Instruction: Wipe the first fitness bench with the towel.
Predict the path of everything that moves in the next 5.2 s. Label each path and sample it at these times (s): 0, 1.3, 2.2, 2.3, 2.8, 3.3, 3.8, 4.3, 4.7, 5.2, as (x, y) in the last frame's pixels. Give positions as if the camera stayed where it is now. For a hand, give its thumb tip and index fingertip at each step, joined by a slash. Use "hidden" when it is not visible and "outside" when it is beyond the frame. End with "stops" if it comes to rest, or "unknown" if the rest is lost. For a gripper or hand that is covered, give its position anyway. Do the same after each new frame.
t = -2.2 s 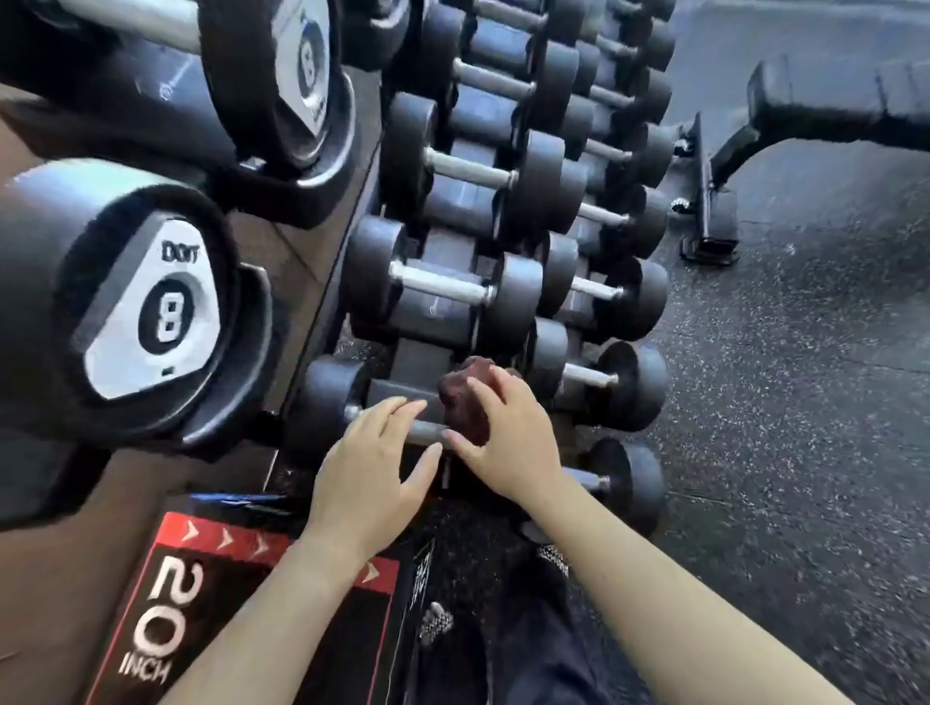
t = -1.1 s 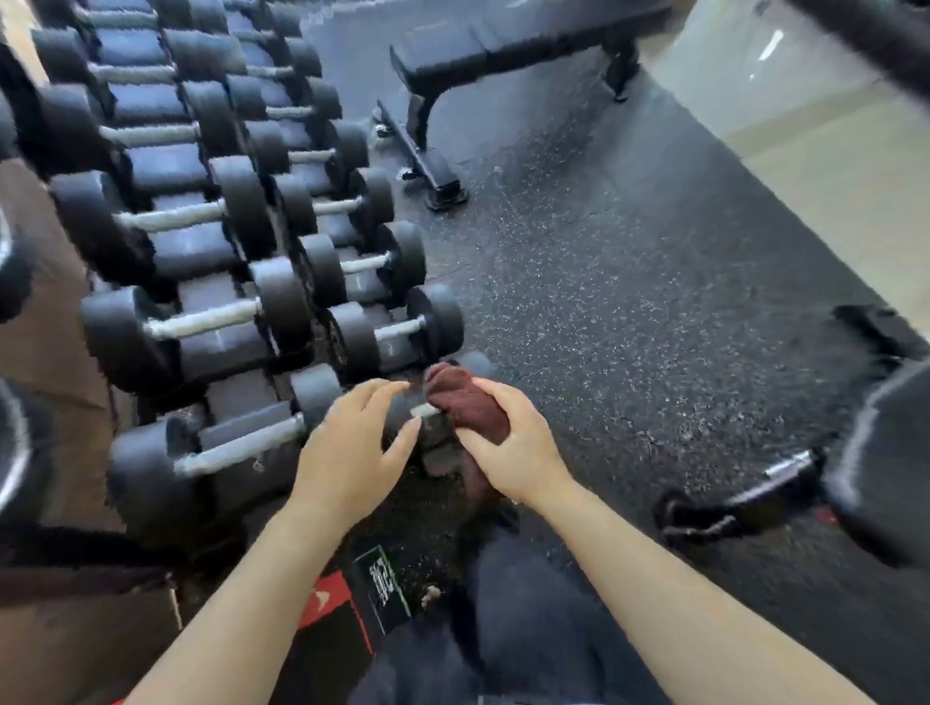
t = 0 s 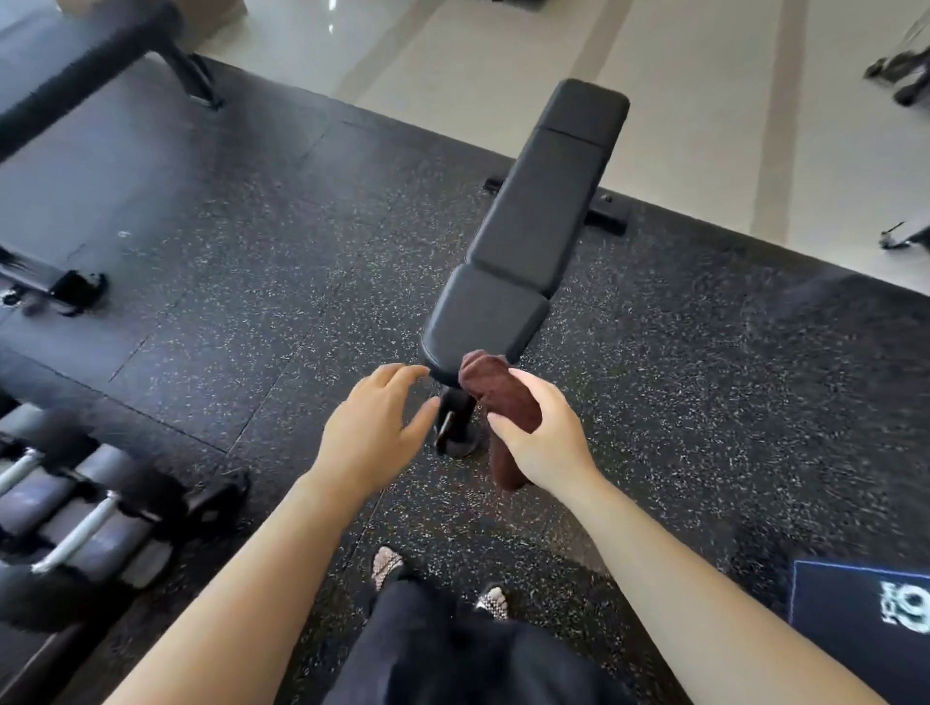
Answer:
dark brown towel: (501, 404) (462, 334) (472, 342) (462, 341) (457, 345) (451, 323) (454, 313) (470, 313) (468, 305) (475, 291)
left hand: (437, 397)/(427, 366) (449, 348)/(429, 339) (431, 355)/(427, 340) (431, 355)/(429, 340) (429, 355)/(430, 340) (431, 346)/(424, 332) (433, 334)/(425, 325) (448, 335)/(434, 327) (458, 334)/(448, 327) (471, 315)/(454, 308)
right hand: (492, 413)/(504, 368) (462, 349)/(449, 320) (470, 349)/(454, 324) (455, 344)/(442, 320) (450, 349)/(436, 326) (443, 325)/(431, 307) (448, 318)/(431, 298) (466, 319)/(452, 303) (462, 307)/(450, 293) (468, 292)/(458, 277)

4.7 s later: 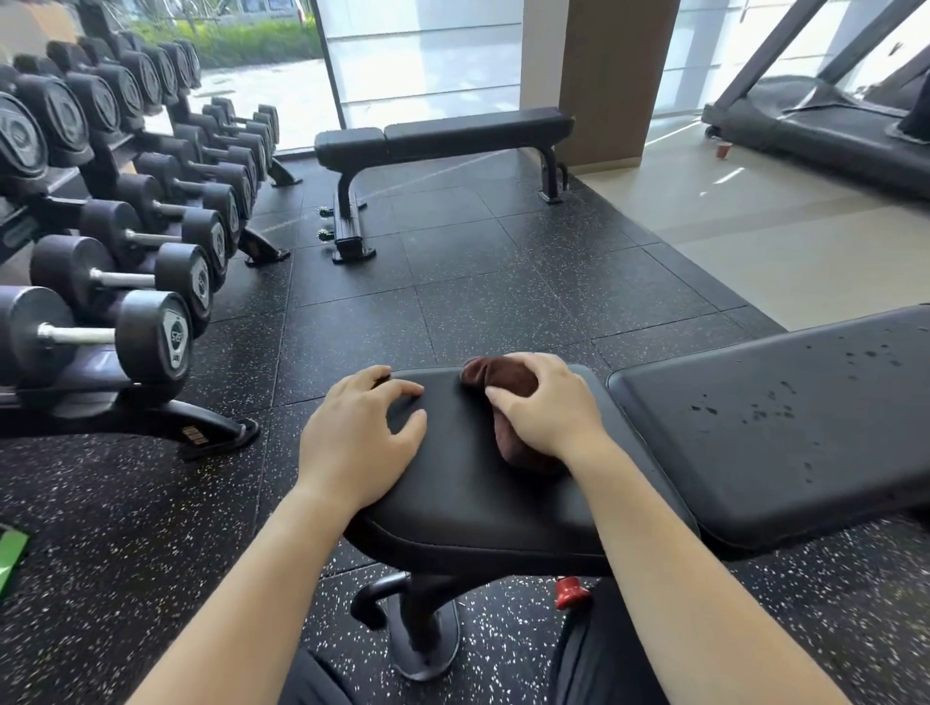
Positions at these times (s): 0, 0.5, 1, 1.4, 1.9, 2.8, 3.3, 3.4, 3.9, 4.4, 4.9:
dark brown towel: (509, 398) (551, 396) (561, 384) (627, 480) (554, 474) (638, 535) (645, 519) (641, 510) (649, 482) (659, 475) (528, 478)
left hand: (422, 407)/(423, 385) (483, 405)/(475, 377) (485, 410)/(477, 380) (483, 411)/(476, 381) (476, 418)/(474, 392) (483, 430)/(495, 417) (557, 467)/(548, 436) (556, 477)/(545, 442) (581, 470)/(569, 442) (588, 466)/(571, 445) (467, 467)/(465, 440)
right hand: (488, 386)/(497, 357) (530, 381)/(543, 355) (534, 372)/(545, 344) (601, 487)/(603, 441) (522, 452)/(533, 426) (621, 531)/(648, 501) (640, 527)/(634, 479) (632, 515)/(622, 470) (636, 479)/(621, 446) (638, 467)/(635, 438) (507, 476)/(490, 436)

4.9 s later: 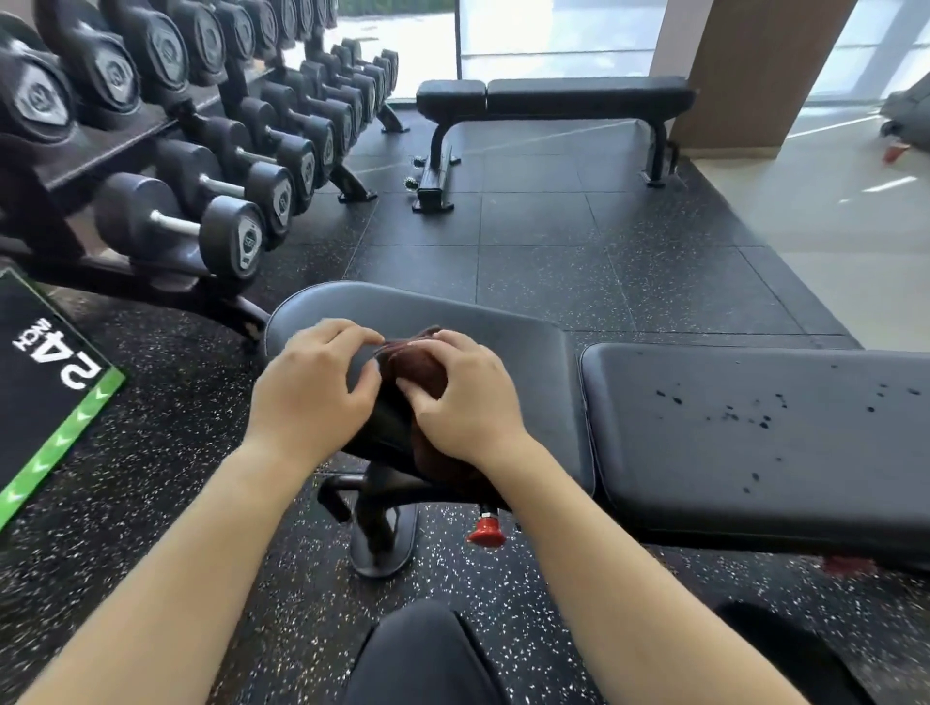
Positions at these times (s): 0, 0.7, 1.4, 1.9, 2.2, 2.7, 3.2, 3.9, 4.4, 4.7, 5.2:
dark brown towel: (426, 390) (656, 434) (657, 424) (642, 398) (633, 379) (707, 395) (708, 428) (735, 477) (887, 512) (870, 523) (891, 504)
left hand: (369, 362)/(378, 341) (618, 428)/(615, 408) (605, 428)/(598, 401) (583, 387)/(580, 361) (583, 385)/(585, 360) (620, 411)/(618, 396) (618, 411)/(616, 398) (626, 417)/(636, 400) (743, 452)/(748, 434) (768, 485)/(765, 473) (761, 463)/(751, 441)
right hand: (401, 379)/(404, 346) (635, 421)/(635, 399) (640, 421)/(636, 395) (623, 389)/(625, 367) (620, 366)/(622, 345) (690, 381)/(690, 359) (683, 426)/(690, 396) (717, 479)/(711, 450) (875, 520)/(876, 482) (848, 545)/(855, 507) (867, 484)/(863, 455)

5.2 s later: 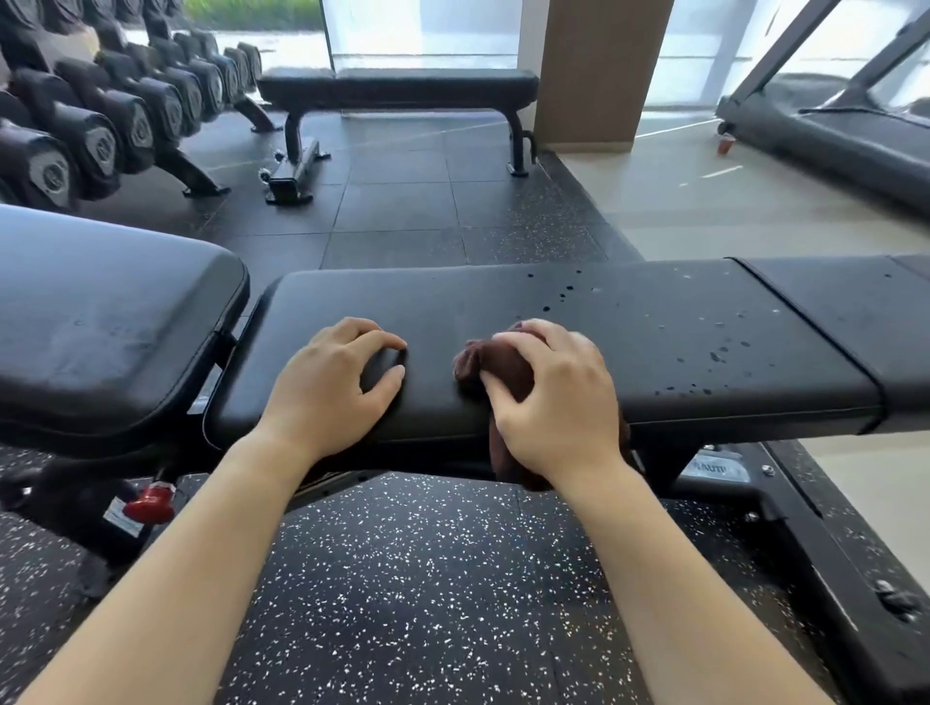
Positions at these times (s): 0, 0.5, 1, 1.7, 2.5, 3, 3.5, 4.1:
dark brown towel: (514, 390) (479, 340) (488, 336) (487, 301) (557, 289) (576, 299) (621, 313) (628, 298)
left hand: (397, 365)/(401, 346) (389, 332)/(386, 310) (387, 333)/(379, 306) (408, 305)/(390, 288) (456, 291)/(458, 268) (494, 297)/(489, 276) (532, 292)/(526, 274) (543, 301)/(540, 277)
right hand: (484, 368)/(492, 342) (445, 312)/(452, 297) (453, 314)/(473, 302) (455, 294)/(457, 281) (528, 268)/(535, 259) (546, 279)/(557, 269) (595, 292)/(603, 283) (601, 273)/(610, 266)

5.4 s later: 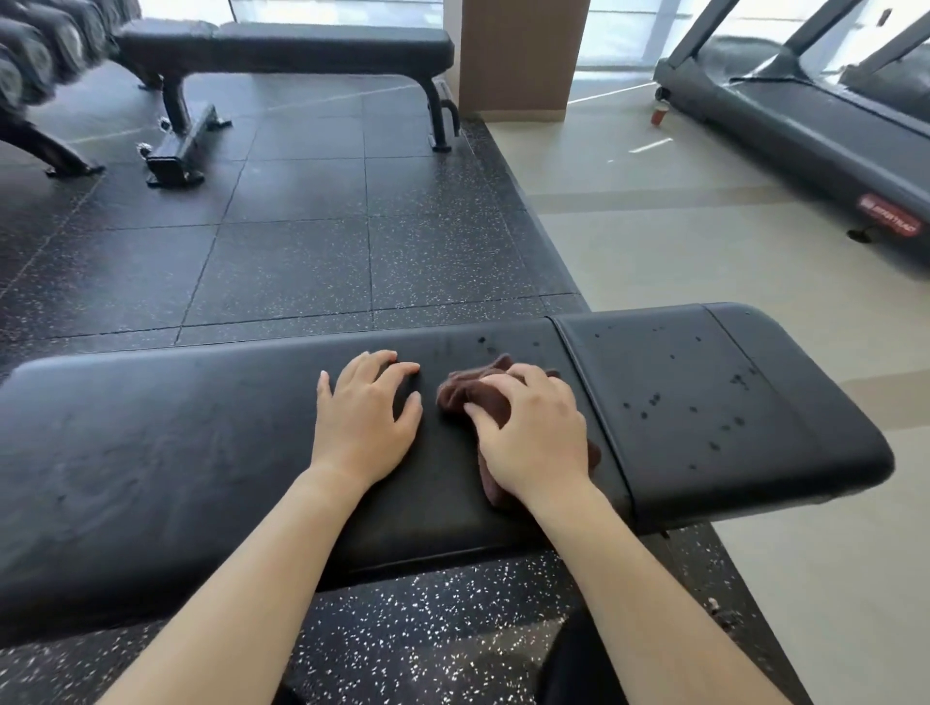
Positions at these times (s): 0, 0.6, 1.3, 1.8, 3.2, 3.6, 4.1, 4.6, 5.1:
dark brown towel: (498, 416) (517, 409) (514, 430) (507, 424) (506, 508) (660, 482) (663, 422) (645, 404) (603, 338)
left hand: (413, 392)/(414, 364) (413, 393)/(413, 367) (412, 394)/(412, 367) (411, 391)/(413, 369) (369, 483)/(373, 458) (567, 461)/(572, 425) (561, 417)/(552, 377) (556, 411)/(547, 372) (544, 341)/(534, 314)
right hand: (467, 400)/(478, 378) (490, 396)/(498, 375) (479, 420)/(489, 398) (478, 406)/(490, 385) (484, 514)/(493, 480) (650, 466)/(657, 442) (648, 390)/(646, 376) (630, 381)/(622, 367) (594, 308)/(593, 305)

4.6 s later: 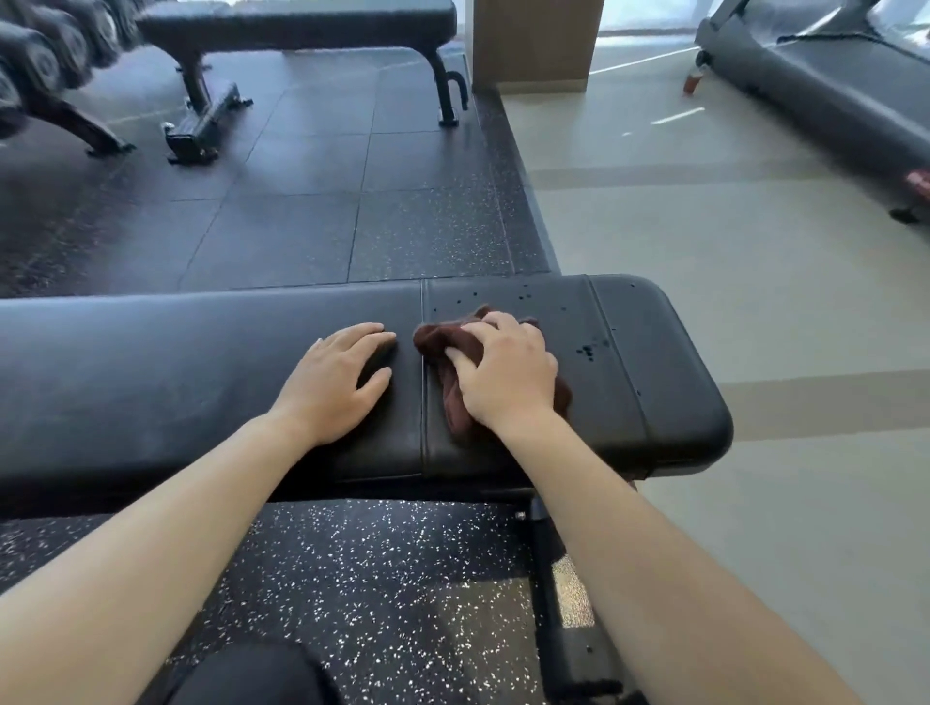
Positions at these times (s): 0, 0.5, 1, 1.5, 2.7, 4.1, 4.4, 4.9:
dark brown towel: (474, 366) (467, 303) (468, 316) (546, 324) (612, 319) (629, 342) (639, 404) (647, 441)
left hand: (386, 368)/(391, 332) (404, 303)/(406, 278) (402, 305)/(406, 277) (451, 323)/(443, 288) (541, 318)/(544, 289) stops
right hand: (451, 342)/(460, 329) (454, 272)/(465, 271) (454, 285)/(465, 282) (535, 286)/(545, 285) (611, 282)/(621, 279) (607, 321)/(620, 303) (631, 385)/(642, 364) (637, 435)/(674, 420)

